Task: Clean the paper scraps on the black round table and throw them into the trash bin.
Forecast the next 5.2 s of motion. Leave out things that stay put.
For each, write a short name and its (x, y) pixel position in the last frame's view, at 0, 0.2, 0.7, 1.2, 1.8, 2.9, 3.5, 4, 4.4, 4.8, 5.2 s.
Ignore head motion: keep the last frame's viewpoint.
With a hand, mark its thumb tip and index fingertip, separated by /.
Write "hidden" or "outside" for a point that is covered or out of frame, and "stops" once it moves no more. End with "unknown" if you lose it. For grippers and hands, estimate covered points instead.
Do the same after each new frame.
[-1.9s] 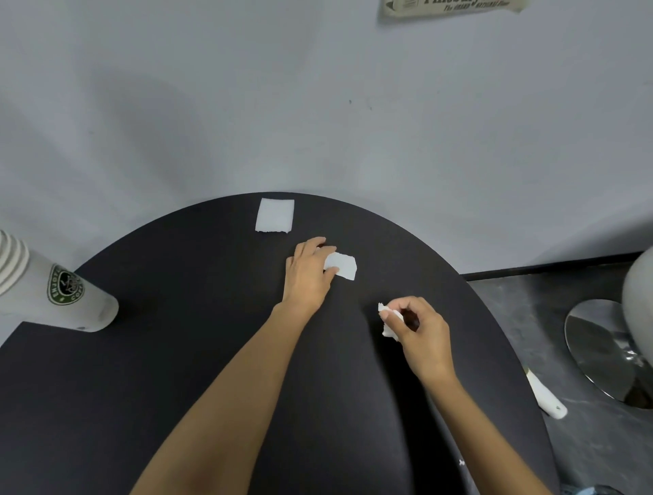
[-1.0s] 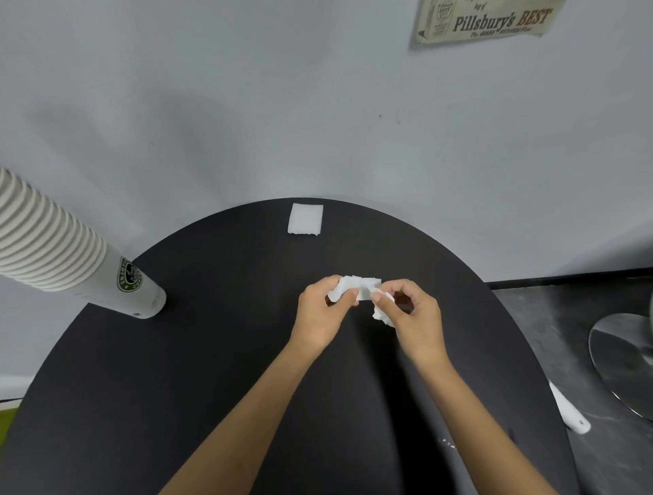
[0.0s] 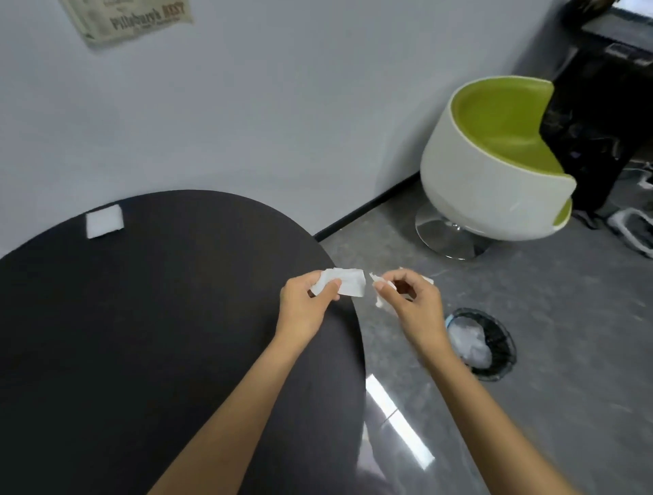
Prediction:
crumpled white paper scrap: (384, 292) (461, 309) (534, 328) (504, 352) (485, 362) stops
flat torn white paper scrap: (342, 282) (421, 290) (495, 304) (477, 333) (470, 357) stops
white square foam piece: (104, 221) (104, 221) (104, 221) (104, 221) (104, 221) (104, 221) (104, 221) (104, 221) (107, 221) (105, 227) (131, 219)
left hand: (334, 281)/(339, 296) (415, 291)/(421, 301) (486, 310)/(495, 307) (474, 336)/(474, 336) (482, 335)/(487, 336) (273, 250)/(292, 252) (123, 298)/(137, 290) (119, 287)/(119, 269) (130, 294)/(127, 276) (127, 292)/(127, 274) (124, 294)/(121, 277)
right hand: (376, 282)/(378, 286) (454, 295)/(459, 297) (532, 320)/(537, 320) (504, 343)/(504, 343) (511, 344)/(509, 340) (326, 240)/(321, 248) (186, 271)/(176, 280) (139, 230)/(133, 233) (99, 230)/(99, 207) (99, 242)/(94, 212) (114, 229)/(123, 208)

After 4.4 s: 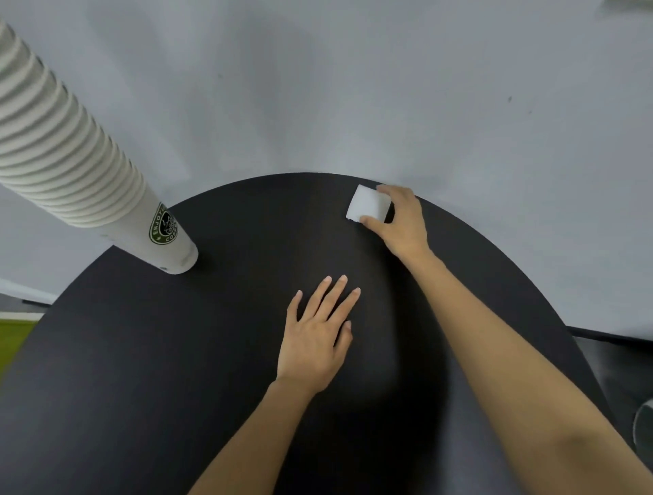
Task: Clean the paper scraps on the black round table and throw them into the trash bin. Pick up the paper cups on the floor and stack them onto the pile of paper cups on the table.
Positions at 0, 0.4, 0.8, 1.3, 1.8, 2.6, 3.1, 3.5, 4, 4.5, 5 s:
white square foam piece: (368, 204) (363, 212) (417, 252) outside outside outside outside outside stops
left hand: (344, 321)/(352, 291) (344, 317)/(353, 288) (345, 328)/(352, 298) (414, 479)/(433, 452) outside outside outside outside outside (565, 465)/(561, 455) (578, 466)/(572, 463)
right hand: (361, 217)/(376, 189) (353, 232)/(369, 193) (403, 264)/(424, 236) outside outside outside outside outside outside outside outside

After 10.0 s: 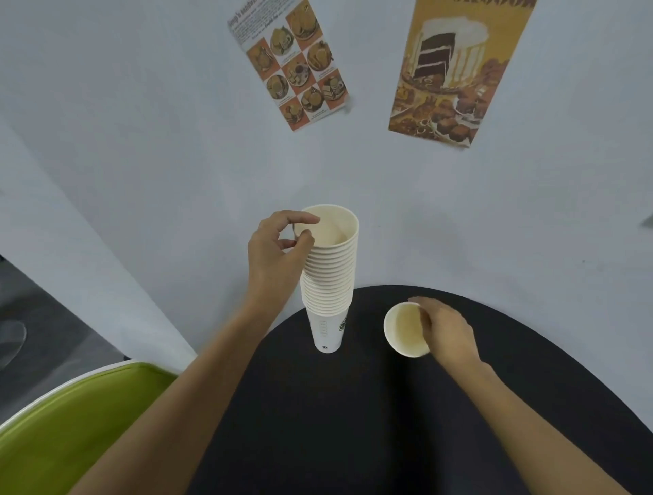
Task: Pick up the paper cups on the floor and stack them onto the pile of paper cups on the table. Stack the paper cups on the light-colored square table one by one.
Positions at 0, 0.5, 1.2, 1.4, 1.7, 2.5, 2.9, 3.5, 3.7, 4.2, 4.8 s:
white paper cup with green logo: (411, 328) (430, 159) (321, 151) (322, 176) (323, 209) (324, 228) (324, 228) (324, 228) hidden hidden hidden
left hand: (304, 233)/(317, 220) (349, 233)/(344, 180) (355, 193)/(323, 163) (351, 220)/(322, 194) (342, 217)/(313, 178) (277, 209)/(296, 198) (277, 258)/(314, 263) unknown
right hand: (427, 315)/(412, 296) (484, 130)/(459, 113) (323, 95)/(343, 103) (323, 144)/(341, 148) (342, 192)/(340, 193) (366, 205)/(364, 190) (402, 263)/(379, 258) unknown

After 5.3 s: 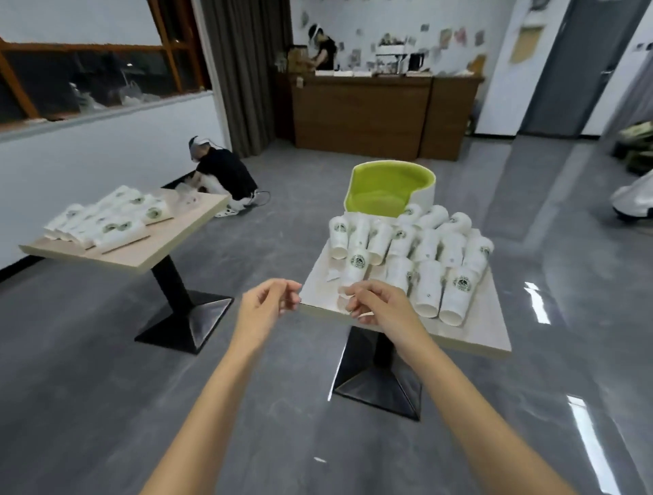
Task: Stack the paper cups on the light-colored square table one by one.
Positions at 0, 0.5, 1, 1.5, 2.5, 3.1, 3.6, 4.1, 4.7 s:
white paper cup with green logo: (354, 272) (354, 272) (354, 272) (358, 270) (360, 266) (352, 265) (360, 264) (371, 259) (381, 261)
white paper cup with green logo: (398, 278) (398, 278) (398, 278) (398, 278) (398, 278) (395, 265) (413, 219) (396, 232) (398, 238)
left hand: (280, 284)/(299, 291) (343, 248)/(356, 251) (350, 247)/(355, 245) (371, 275)/(349, 249) (371, 267)/(357, 244) (361, 266)/(350, 242) (364, 270)/(365, 243) (380, 263)/(378, 239) (392, 264)/(390, 239)
right hand: (356, 293)/(344, 294) (400, 251)/(392, 251) (404, 235)/(398, 236) (402, 243)/(396, 245) (399, 253)/(398, 252) (403, 245)/(396, 244) (438, 208)/(432, 203) (406, 228)/(400, 222) (401, 236)/(396, 231)

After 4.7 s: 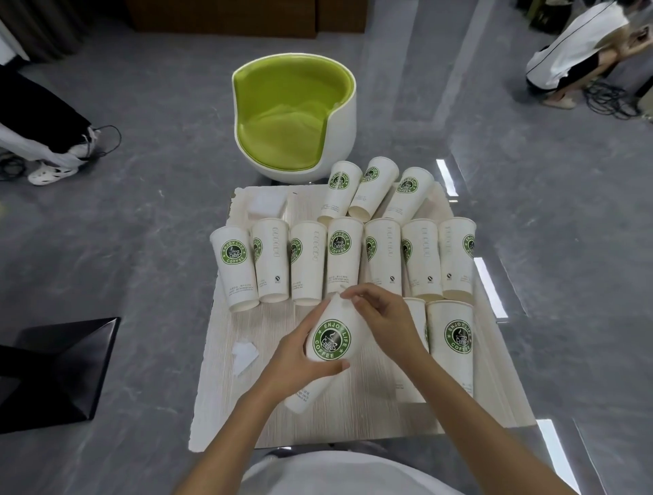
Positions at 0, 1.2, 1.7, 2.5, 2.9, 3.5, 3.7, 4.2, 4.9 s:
white paper cup with green logo: (324, 353) (325, 352) (303, 351) (316, 353) (319, 353) (335, 356) (339, 361) (356, 353) (352, 348)
white paper cup with green logo: (347, 303) (350, 301) (332, 304) (349, 305) (347, 304) (363, 305) (367, 311) (385, 305) (382, 301)
white paper cup with green logo: (412, 352) (404, 354) (402, 306) (359, 288) (351, 294) (367, 296) (371, 303) (385, 299) (381, 297)
left hand: (348, 365)/(331, 299) (341, 361)/(324, 305) (319, 364)/(305, 306) (337, 365)/(323, 300) (341, 363)/(325, 300) (354, 376)/(342, 305) (352, 379)/(341, 310) (369, 368)/(357, 304) (365, 365)/(355, 304)
right hand: (353, 298)/(343, 299) (396, 298)/(387, 300) (436, 257)/(420, 255) (373, 278)/(359, 275) (354, 292)/(344, 290) (376, 291)/(368, 285) (422, 291)/(415, 284) (451, 293)/(443, 291) (450, 304)/(442, 306)

